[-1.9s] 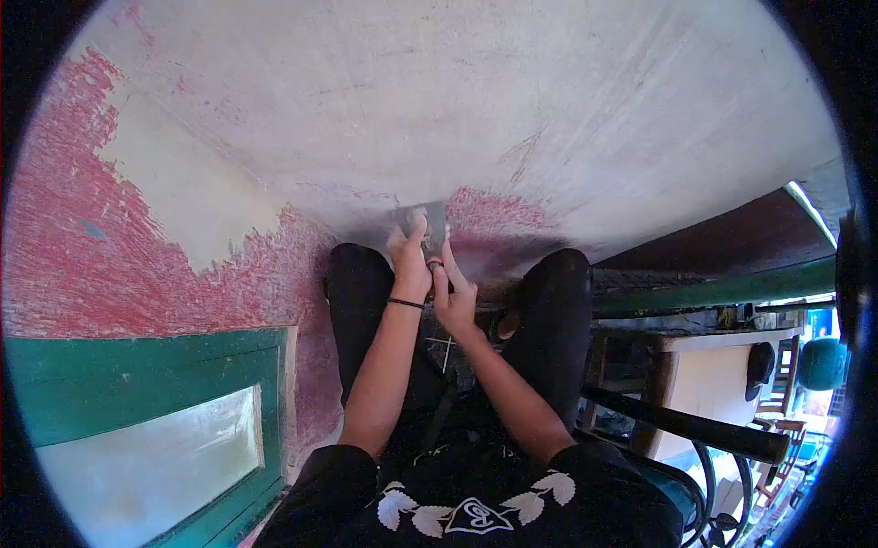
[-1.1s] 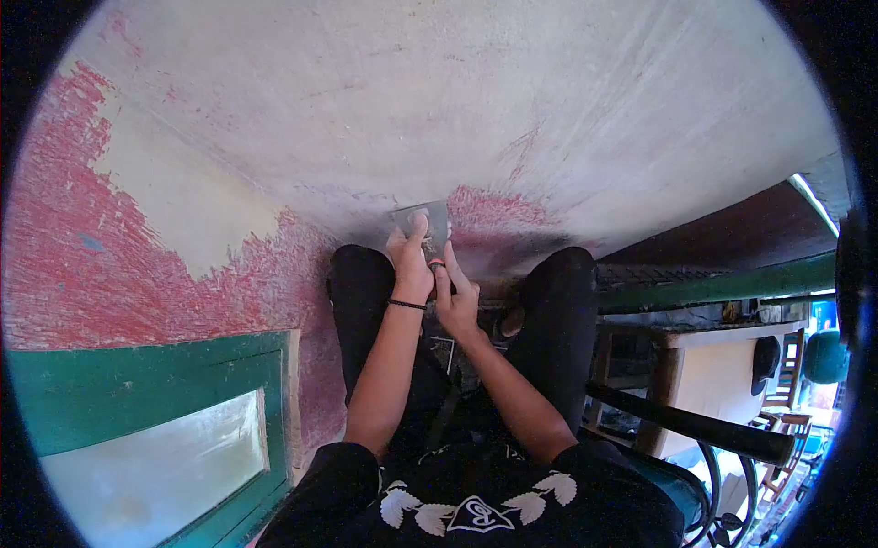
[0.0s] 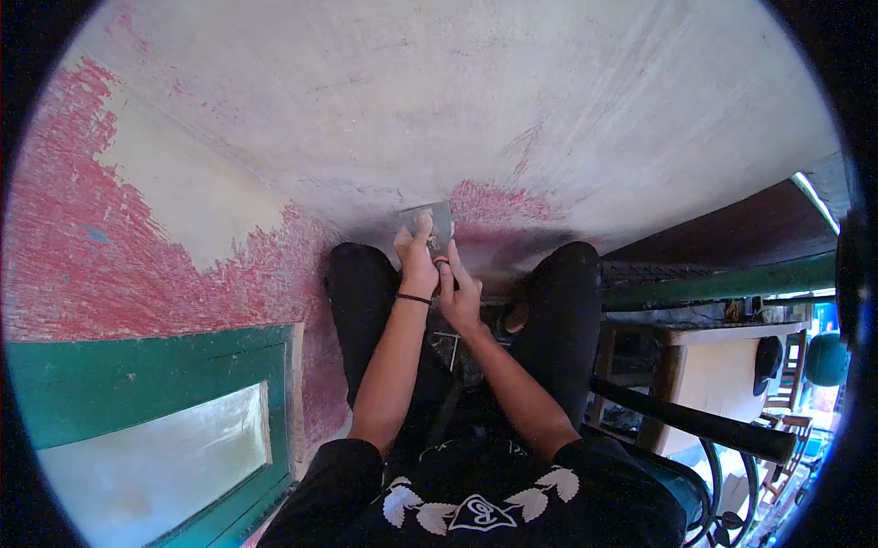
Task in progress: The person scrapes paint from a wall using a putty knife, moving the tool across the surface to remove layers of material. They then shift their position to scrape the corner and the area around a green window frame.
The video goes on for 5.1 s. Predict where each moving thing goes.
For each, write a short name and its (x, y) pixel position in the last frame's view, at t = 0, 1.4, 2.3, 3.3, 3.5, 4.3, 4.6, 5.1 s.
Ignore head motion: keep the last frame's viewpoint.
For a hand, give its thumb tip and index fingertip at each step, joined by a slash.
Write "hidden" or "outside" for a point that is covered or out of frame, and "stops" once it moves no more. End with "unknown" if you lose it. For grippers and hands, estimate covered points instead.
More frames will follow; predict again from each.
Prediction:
left hand: (425, 215)/(427, 214) (421, 212)/(422, 209) (421, 212)/(424, 210) (423, 212)/(426, 208) (424, 200)/(425, 197) stops

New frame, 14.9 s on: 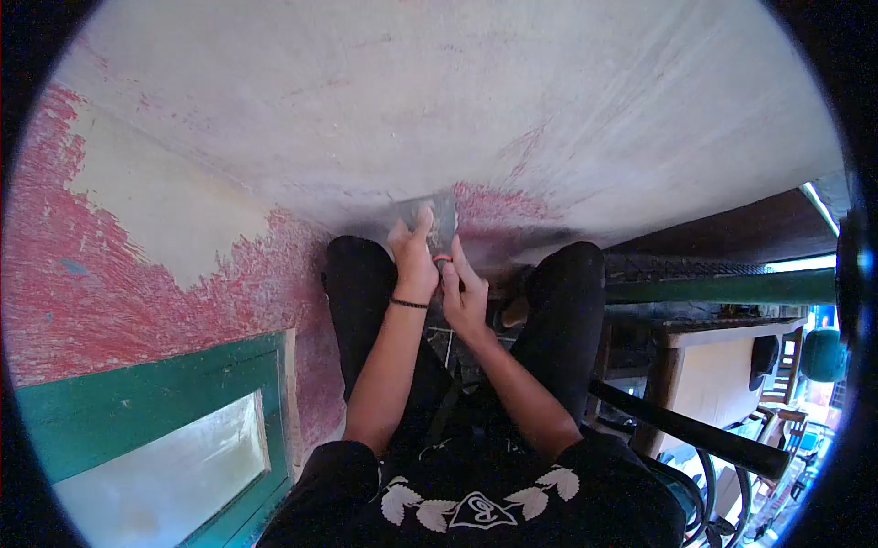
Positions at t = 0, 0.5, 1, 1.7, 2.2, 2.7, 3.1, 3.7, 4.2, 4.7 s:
metal putty knife: (438, 223) (434, 216) (484, 274) (481, 275) (431, 248) (418, 242) stops
left hand: (427, 207)/(427, 203) (421, 197)/(424, 192) (452, 255)/(464, 262) (453, 246)/(442, 246) (425, 236)/(429, 238) (420, 233)/(422, 239) (422, 234)/(423, 239) (415, 231)/(413, 236) stops
right hand: (448, 265)/(454, 238) (447, 259)/(453, 230) (496, 296)/(494, 274) (490, 290)/(492, 269) (440, 275)/(443, 261) (430, 257)/(428, 267) (430, 257)/(429, 269) (434, 277)/(438, 283) (427, 284)/(429, 279) (427, 280)/(432, 271)

